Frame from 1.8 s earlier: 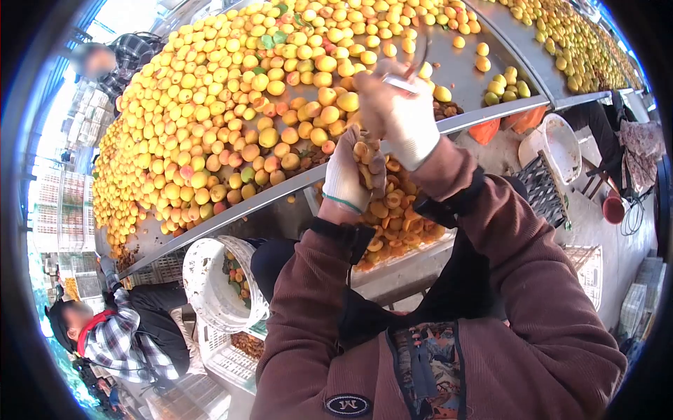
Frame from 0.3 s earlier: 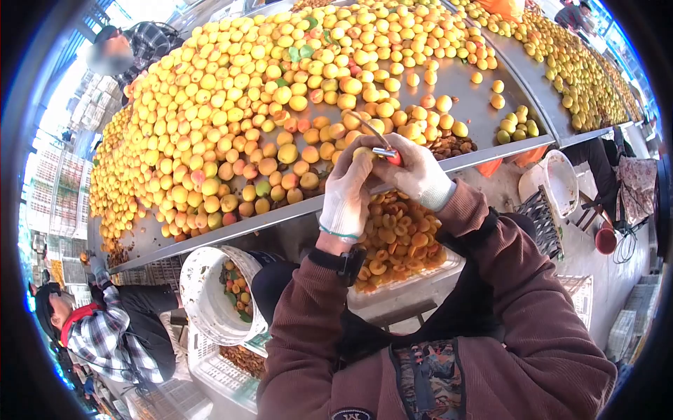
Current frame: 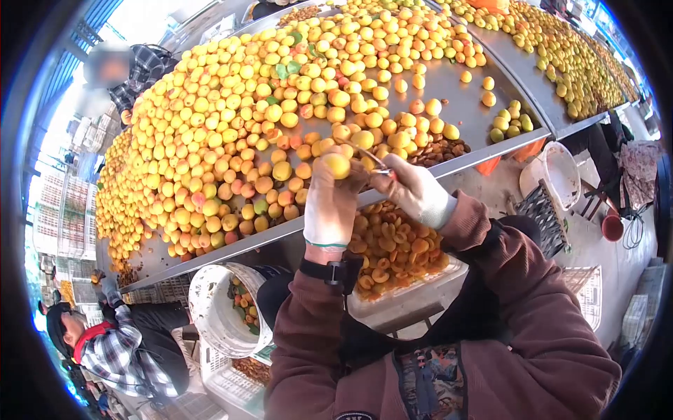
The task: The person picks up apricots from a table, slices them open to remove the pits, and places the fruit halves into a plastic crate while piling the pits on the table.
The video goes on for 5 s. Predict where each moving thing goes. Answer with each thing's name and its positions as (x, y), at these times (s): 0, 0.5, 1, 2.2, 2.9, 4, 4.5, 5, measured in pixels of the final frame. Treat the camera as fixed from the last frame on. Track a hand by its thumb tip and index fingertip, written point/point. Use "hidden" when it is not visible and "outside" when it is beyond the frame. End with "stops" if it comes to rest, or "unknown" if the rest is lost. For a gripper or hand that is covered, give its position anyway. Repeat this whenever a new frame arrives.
curved knife with red handle: (373, 161) (372, 157) (370, 160) (372, 157) (359, 163) (357, 169) (357, 172) (371, 133)
yellow apricot with red blush: (334, 166) (353, 164) (356, 162) (351, 167) (349, 163) (345, 160) (342, 161) (345, 167)
left hand: (324, 166)/(343, 149) (324, 159)/(363, 147) (332, 160)/(363, 152) (348, 161)/(350, 158) (334, 159)/(358, 153) (344, 155)/(351, 144) (337, 161)/(354, 156) (327, 161)/(351, 163)
right hand: (375, 181)/(380, 175) (373, 177)/(374, 176) (374, 180)/(369, 177) (376, 170)/(382, 163) (363, 188)/(370, 178) (359, 188)/(363, 171) (359, 188)/(368, 169) (364, 164)/(373, 158)

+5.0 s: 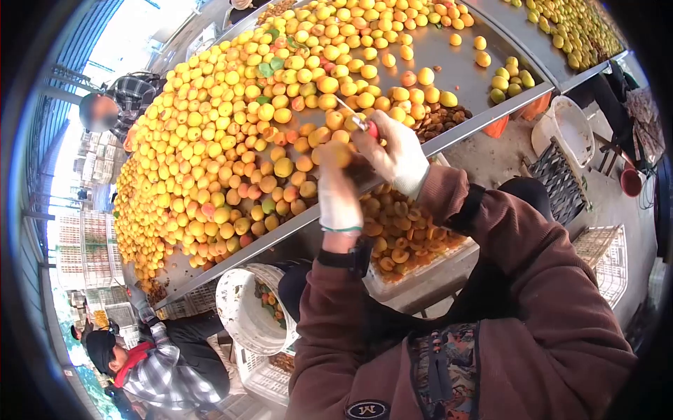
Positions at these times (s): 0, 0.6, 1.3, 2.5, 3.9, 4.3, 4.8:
curved knife with red handle: (356, 117) (338, 159) (377, 97) (388, 77) (378, 134) (350, 130) (355, 131)
yellow apricot with red blush: (336, 155) (350, 166) (365, 177) (374, 175) hidden hidden hidden
small yellow apricot: hidden hidden hidden hidden (360, 145) (333, 147) (337, 150)
left hand: (317, 153)/(343, 150) (348, 160)/(366, 163) (338, 159)/(362, 155) (358, 147)/(377, 147) (361, 152)/(353, 143) (309, 146)/(338, 130) (319, 147)/(339, 134)
right hand: (354, 149)/(363, 141) (355, 165)/(365, 157) (360, 114)/(365, 123) (356, 101)/(357, 111) (371, 157)/(374, 135) (359, 148)/(354, 151) (356, 150)/(356, 157)

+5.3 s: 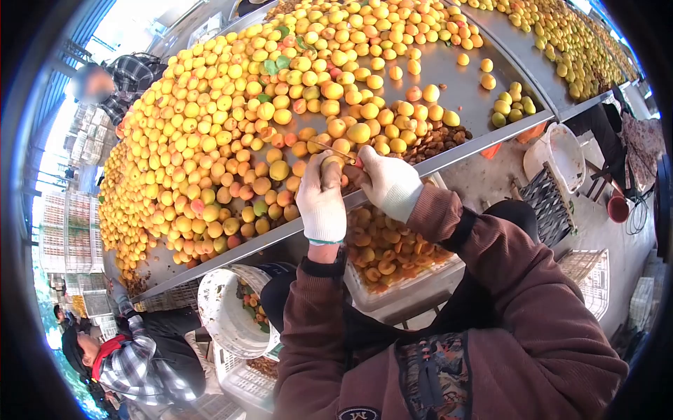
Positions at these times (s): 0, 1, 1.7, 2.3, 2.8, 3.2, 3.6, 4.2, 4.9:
curved knife with red handle: (348, 157) (342, 173) (346, 174) (347, 173) (357, 142) (353, 150) (353, 140) (363, 133) (373, 135)
small yellow apricot: (332, 167) (323, 161) (328, 166) (330, 164) (344, 177) (356, 187) (353, 183) stops
left hand: (331, 162)/(332, 154) (310, 158)/(325, 151) (324, 167)/(333, 153) (321, 166)/(340, 160) (344, 169)/(359, 163) (341, 172)/(362, 175) (340, 166)/(361, 168) (338, 163)/(347, 160) (366, 170)/(366, 166)
right hand: (356, 172)/(366, 165) (354, 195)/(359, 178) (352, 192)/(360, 177) (350, 189)/(359, 172) (351, 157)/(368, 158) (354, 168)/(364, 167) (351, 161)/(361, 159) (357, 158)/(354, 151) (358, 165)/(360, 159)

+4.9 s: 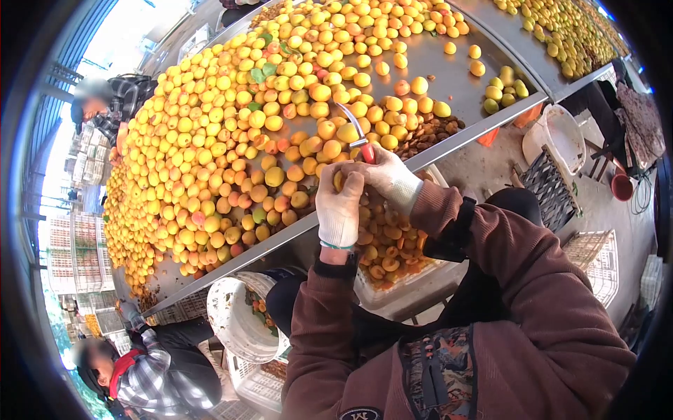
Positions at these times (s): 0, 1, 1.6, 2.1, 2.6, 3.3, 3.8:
curved knife with red handle: (360, 134) (322, 149) (339, 146) (333, 172) (331, 181) (330, 178) (321, 183)
orange-blushed apricot: (331, 148) (323, 155) (335, 169) (315, 166) (307, 173) stops
left hand: (354, 170)/(355, 167) (355, 186)/(355, 182) (344, 177)/(337, 155) (318, 166)/(320, 162) (324, 178)/(311, 164) (293, 164)/(318, 159) (281, 177)/(316, 152)
right hand: (347, 166)/(349, 160) (336, 159)/(329, 137) (342, 156)/(344, 181) (342, 189)/(347, 186) (333, 197)/(345, 193) (335, 195)/(347, 182) (327, 203)/(327, 182)

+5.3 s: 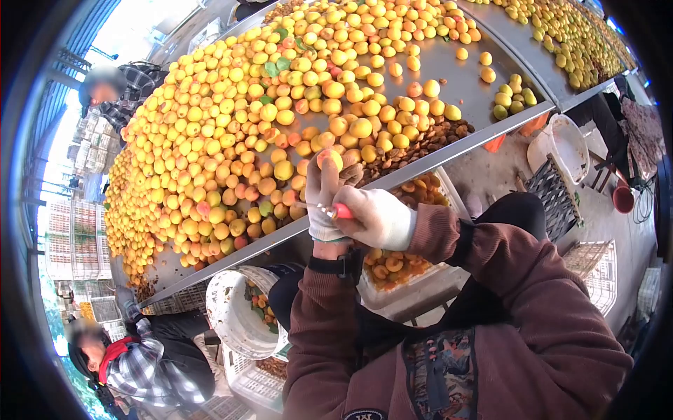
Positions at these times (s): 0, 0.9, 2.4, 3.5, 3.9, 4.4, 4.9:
curved knife with red handle: (330, 211) (337, 174) (346, 172) (389, 111) (374, 122) (369, 127) (342, 156)
orange-blushed apricot: (329, 161) (313, 163) (329, 167) (353, 170) (366, 173) (357, 177) (350, 189)
left hand: (335, 162)/(330, 153) (322, 170)/(306, 145) (326, 161)/(341, 158) (344, 175)/(342, 155) (353, 170)/(357, 165) (348, 170)/(351, 163) (348, 161)/(351, 167)
right hand: (335, 226)/(344, 208) (345, 194)/(357, 188) (347, 191)/(358, 177) (385, 131)/(378, 143) (373, 145)/(368, 153) (365, 154)/(360, 162) (358, 177)/(367, 165)

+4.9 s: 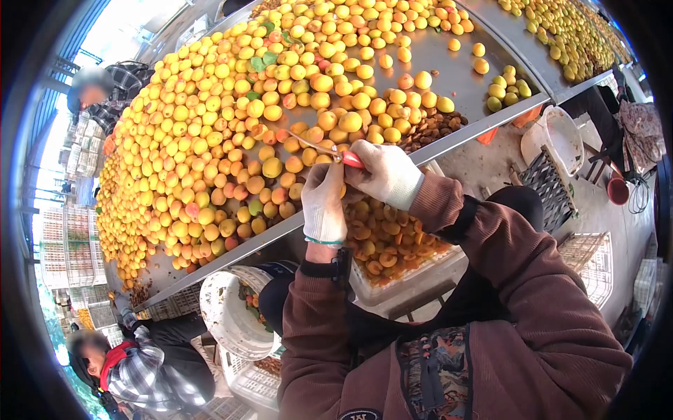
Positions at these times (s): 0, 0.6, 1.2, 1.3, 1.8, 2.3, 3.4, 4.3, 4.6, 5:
curved knife with red handle: (331, 152) (344, 111) (337, 132) (344, 131) (336, 152) (337, 163) (345, 177) (345, 181) stops
large yellow apricot: (350, 122) (347, 122) (329, 164) (325, 164) (313, 156) (315, 158) (323, 172) (315, 175) (317, 173) (316, 178)
left hand: (337, 157)/(341, 164) (389, 201)/(385, 196) (312, 154)/(330, 150) (300, 158)/(328, 152) (292, 158)/(318, 139) (297, 164)/(319, 144) (336, 173)/(310, 145) (328, 175)/(288, 144) (320, 172)/(283, 147) (331, 182)/(272, 145)
right hand: (349, 173)/(357, 161) (351, 127)/(358, 110) (345, 151)/(343, 161) (350, 151)/(349, 159) (344, 171)/(335, 171) (342, 182)/(339, 167) (350, 192)/(360, 190) (348, 196)/(359, 194) stops

